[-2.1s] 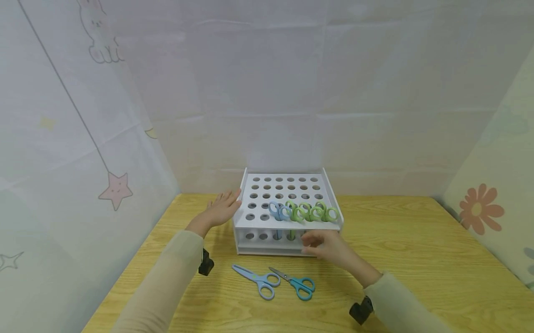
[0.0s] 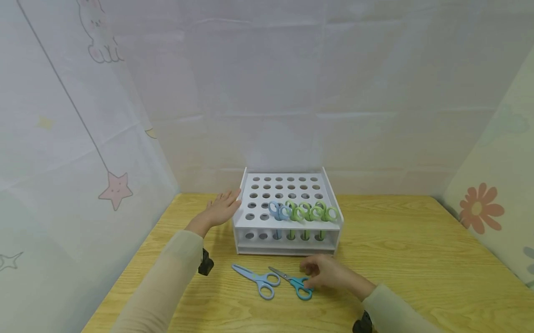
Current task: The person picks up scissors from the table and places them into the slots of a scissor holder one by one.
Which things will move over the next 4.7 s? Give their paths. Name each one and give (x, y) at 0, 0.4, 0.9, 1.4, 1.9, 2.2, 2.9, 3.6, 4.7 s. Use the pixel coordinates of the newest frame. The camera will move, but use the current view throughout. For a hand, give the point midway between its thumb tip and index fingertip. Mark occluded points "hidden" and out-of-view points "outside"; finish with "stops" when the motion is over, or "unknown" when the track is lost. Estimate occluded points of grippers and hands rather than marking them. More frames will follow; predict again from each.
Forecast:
teal scissors: (295, 282) (295, 282) (296, 284) (298, 285) (299, 282) (299, 281) (300, 277) (301, 269) (301, 244)
right hand: (306, 279) (306, 282) (307, 283) (309, 284) (311, 283) (312, 282) (310, 278) (312, 265) (311, 244)

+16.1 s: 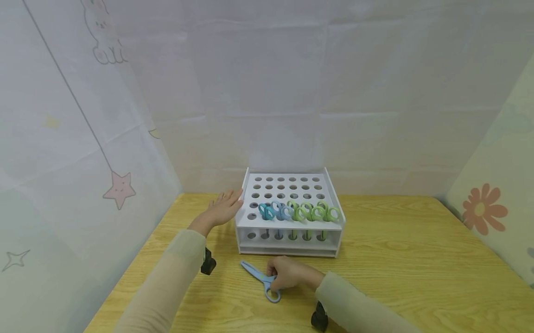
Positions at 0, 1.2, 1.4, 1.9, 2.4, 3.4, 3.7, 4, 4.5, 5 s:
light blue scissors: (265, 279) (267, 253) (270, 242) (274, 218) (277, 204) (275, 196) (274, 195) (272, 195) (270, 199) (269, 202)
right hand: (278, 285) (278, 259) (280, 249) (285, 224) (289, 207) (288, 194) (286, 192) (284, 191) (282, 193) (280, 194)

